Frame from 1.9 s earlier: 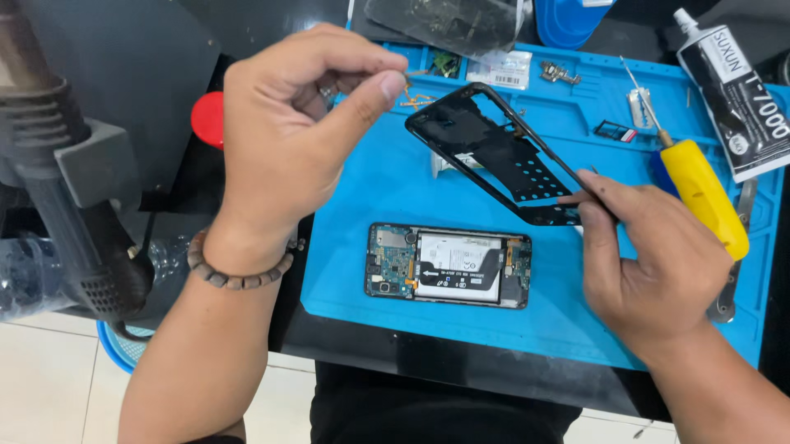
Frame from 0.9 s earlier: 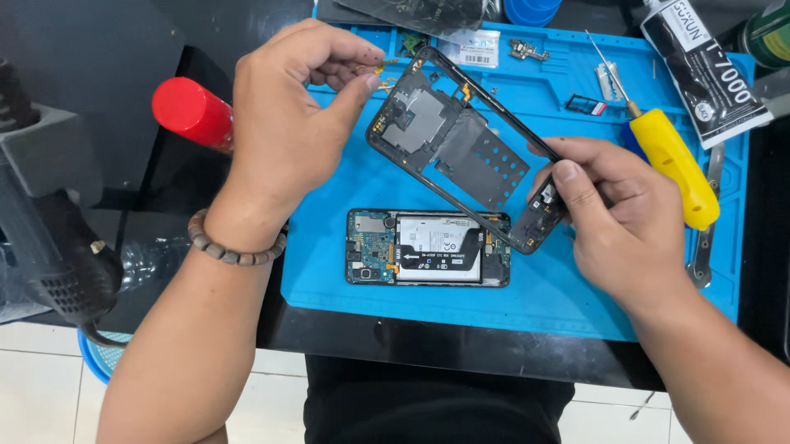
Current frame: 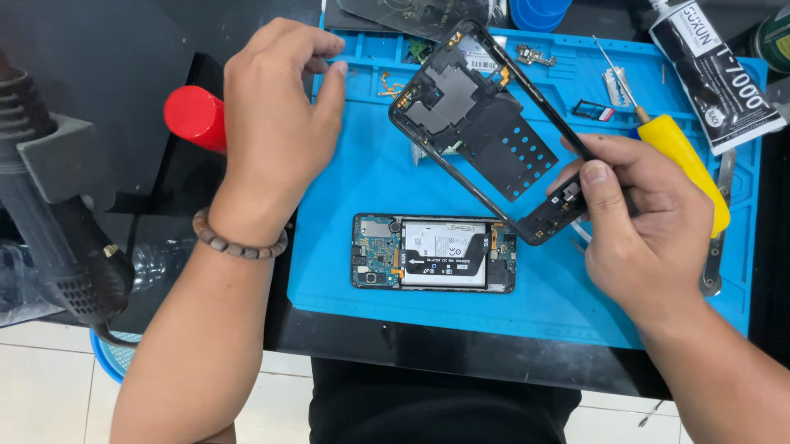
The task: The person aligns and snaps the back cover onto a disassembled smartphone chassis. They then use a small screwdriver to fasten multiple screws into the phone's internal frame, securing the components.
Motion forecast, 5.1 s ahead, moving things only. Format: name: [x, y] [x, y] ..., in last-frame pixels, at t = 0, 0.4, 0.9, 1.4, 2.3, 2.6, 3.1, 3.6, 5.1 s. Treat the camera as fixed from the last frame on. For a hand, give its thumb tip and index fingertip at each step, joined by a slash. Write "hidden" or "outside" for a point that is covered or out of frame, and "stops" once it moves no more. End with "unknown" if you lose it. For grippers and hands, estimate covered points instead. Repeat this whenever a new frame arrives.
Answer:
black phone back frame: [491, 131] [530, 101] [486, 165] [426, 263] [435, 259] [439, 256] [431, 255] [430, 251] [511, 245]
smartphone chassis: [433, 253] [433, 253] [433, 253] [433, 253] [433, 253] [433, 253] [432, 256] [433, 251] [495, 242]
small orange and black flex cable: [364, 86] [345, 93] stops
left hand: [340, 58]/[342, 42] [331, 53]/[350, 45] [341, 62]/[409, 78] [392, 334]/[387, 220] [399, 300]/[405, 231] [400, 298]/[403, 230] [367, 297]/[375, 249] [363, 281]/[370, 256] [462, 263]/[467, 237]
right hand: [592, 164]/[581, 143] [624, 154]/[615, 126] [550, 206]/[574, 197] [502, 266]/[500, 266] [482, 312]/[486, 221] [492, 311]/[492, 217] [498, 309]/[493, 242] [512, 292]/[500, 247] [520, 325]/[540, 201]

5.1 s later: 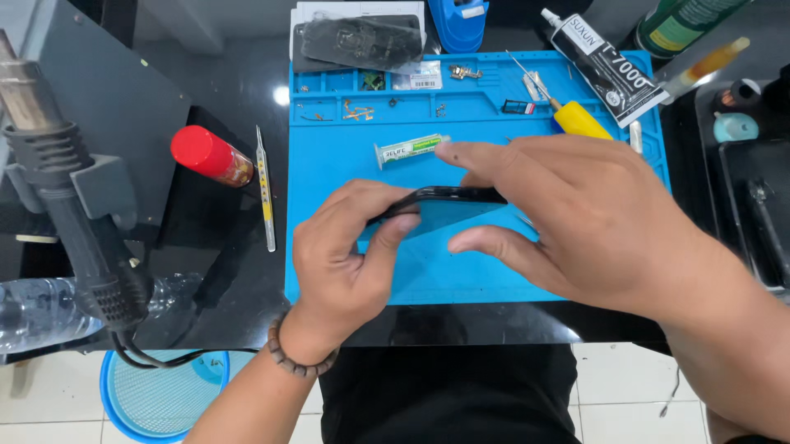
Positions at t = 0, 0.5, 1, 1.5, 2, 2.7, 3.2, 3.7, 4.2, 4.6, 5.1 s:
black phone back frame: [439, 194] [407, 217] [412, 214] [400, 227] [386, 243] [362, 237] [369, 257] [361, 257] [420, 205] [443, 186] [464, 183]
smartphone chassis: [439, 205] [407, 226] [411, 224] [401, 234] [387, 248] [363, 246] [370, 259] [361, 259] [420, 208] [443, 188] [464, 186]
left hand: [409, 214]/[412, 198] [398, 218]/[407, 212] [378, 218]/[389, 210] [386, 230]/[396, 221] [360, 253]/[362, 242] [318, 259]/[327, 241] [350, 263]/[352, 258] [335, 269]/[340, 261] [414, 209]/[415, 205] [429, 198]/[428, 186] [443, 190]/[449, 183]
right hand: [456, 251]/[448, 154] [441, 230]/[428, 211] [444, 232]/[431, 206] [421, 238]/[410, 215] [415, 263]/[406, 229] [411, 254]/[408, 235] [387, 265]/[381, 241] [394, 264]/[391, 244] [426, 217]/[426, 200] [454, 202]/[453, 179] [474, 195]/[468, 170]

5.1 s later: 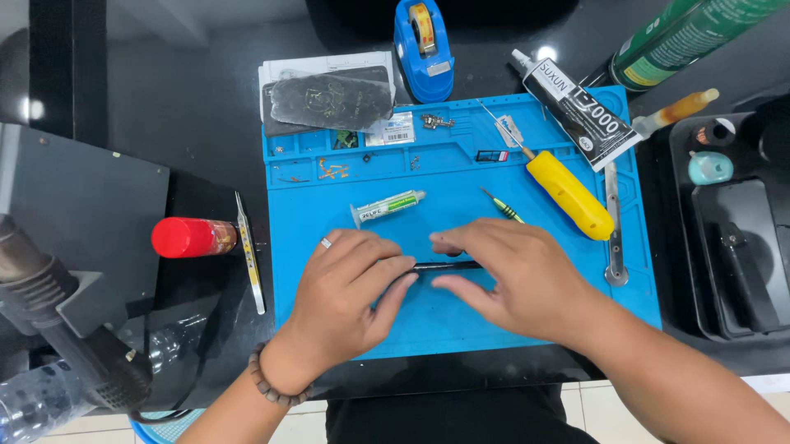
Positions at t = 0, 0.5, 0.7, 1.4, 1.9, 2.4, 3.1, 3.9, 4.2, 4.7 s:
black phone back frame: [432, 265] [451, 261] [442, 261] [447, 287] [432, 279] [436, 289] [400, 287] [414, 284] [415, 281] [419, 280]
smartphone chassis: [432, 268] [451, 264] [442, 264] [447, 291] [432, 282] [436, 293] [401, 289] [414, 287] [415, 283] [419, 282]
left hand: [411, 275]/[417, 266] [431, 268]/[440, 265] [424, 271]/[432, 263] [444, 313]/[448, 281] [385, 294]/[393, 275] [429, 303]/[432, 286] [384, 295]/[390, 290] [399, 289]/[409, 291] [399, 285]/[407, 287] [397, 285]/[402, 287]
right hand: [442, 274]/[435, 252] [450, 275]/[449, 255] [466, 261]/[464, 260] [448, 306]/[454, 277] [452, 297]/[445, 274] [445, 304]/[434, 280] [412, 295]/[411, 279] [422, 289]/[416, 286] [431, 285]/[425, 281] [439, 280]/[434, 280]

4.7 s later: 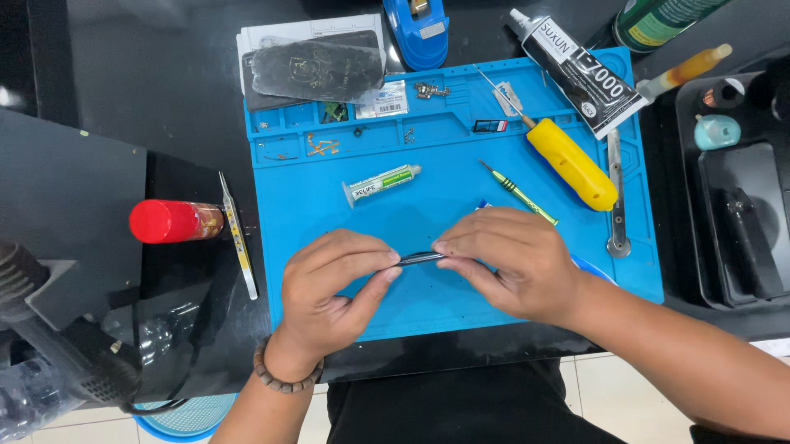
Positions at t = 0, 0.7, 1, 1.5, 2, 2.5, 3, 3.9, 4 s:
black phone back frame: [417, 257] [414, 238] [424, 253] [422, 256] [438, 236] [439, 240] [410, 253] [402, 253] [399, 250]
smartphone chassis: [417, 259] [414, 259] [424, 253] [422, 256] [438, 236] [439, 240] [411, 262] [403, 264] [399, 252]
left hand: [394, 263]/[400, 264] [367, 238]/[376, 209] [344, 233]/[369, 209] [348, 237]/[365, 219] [365, 261]/[371, 233] [365, 265]/[378, 249] [353, 259]/[361, 235] [360, 256]/[367, 245] [350, 252]/[367, 239]
right hand: [438, 256]/[433, 256] [493, 233]/[474, 223] [513, 216]/[483, 211] [570, 179]/[557, 190] [489, 239]/[481, 223] [468, 246]/[461, 241] [441, 267]/[433, 254] [438, 271]/[429, 253] [433, 267]/[427, 248]

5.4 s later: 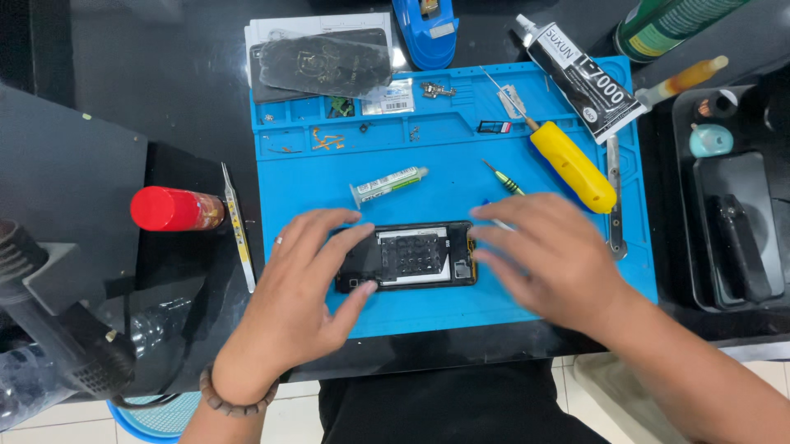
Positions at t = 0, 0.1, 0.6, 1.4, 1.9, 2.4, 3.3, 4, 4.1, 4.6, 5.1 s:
green and white flux syringe: [389, 184] [389, 184] [319, 160] [283, 146] [255, 165] stops
small green screwdriver: [510, 185] [510, 185] [554, 210] [578, 200] [496, 174] [529, 144] [538, 141] [546, 154] [544, 152] [535, 156] [514, 191]
blue and white toothbrush: [536, 243] [536, 243] [536, 243] [561, 187] [551, 169] stops
tiny screw: hidden hidden hidden hidden hidden hidden hidden [445, 173] [445, 176] [449, 180] [474, 218]
left hand: [374, 284]/[371, 229] [374, 253]/[368, 209] [309, 188]/[307, 158] [302, 187]/[281, 157] [363, 145]/[348, 146] [412, 132]/[406, 137] [389, 127]/[411, 132] [432, 173]/[420, 131] [432, 174]/[421, 138] [438, 180]/[418, 157] [470, 229]/[479, 187]
right hand: [474, 253]/[474, 234] [523, 211]/[528, 191] [563, 220]/[554, 204] [564, 207]/[590, 186] [493, 169]/[495, 163] [526, 140]/[541, 132] [529, 141]/[540, 133] [518, 173]/[552, 139] [518, 173]/[554, 145] [513, 183]/[549, 157] [490, 220]/[502, 185]

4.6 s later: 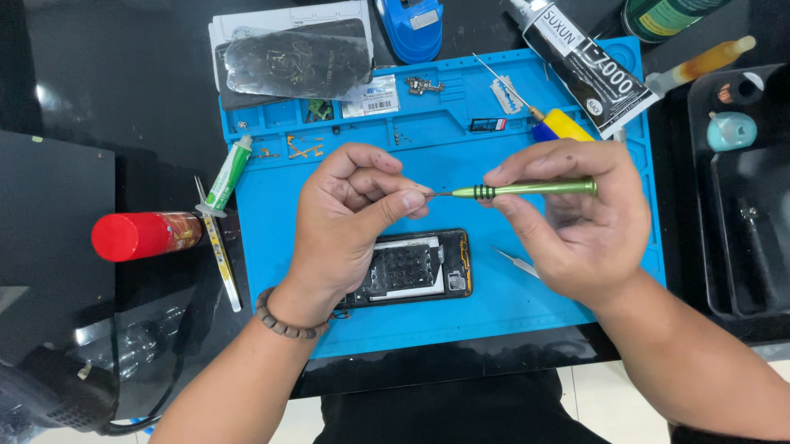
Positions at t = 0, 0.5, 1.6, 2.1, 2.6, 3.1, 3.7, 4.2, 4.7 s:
small green screwdriver: [518, 190] [505, 215] [489, 244] [478, 242] hidden hidden hidden [477, 228] [468, 229]
tiny screw: [432, 195] [462, 233] hidden hidden hidden hidden hidden hidden hidden
left hand: [419, 196]/[397, 169] [459, 243]/[467, 198] [457, 248]/[473, 207] [430, 212]/[445, 180] [397, 132]/[393, 143] [405, 125]/[407, 136] [431, 211]/[422, 214] [435, 216]/[441, 194] [424, 210]/[436, 183]
right hand: [502, 199]/[542, 171] [481, 234]/[492, 197] [453, 249]/[482, 235] [480, 235]/[478, 235] [455, 244]/[477, 251] [453, 242]/[473, 226] [457, 237]/[480, 233] [450, 251]/[473, 209] [472, 237]/[468, 236]

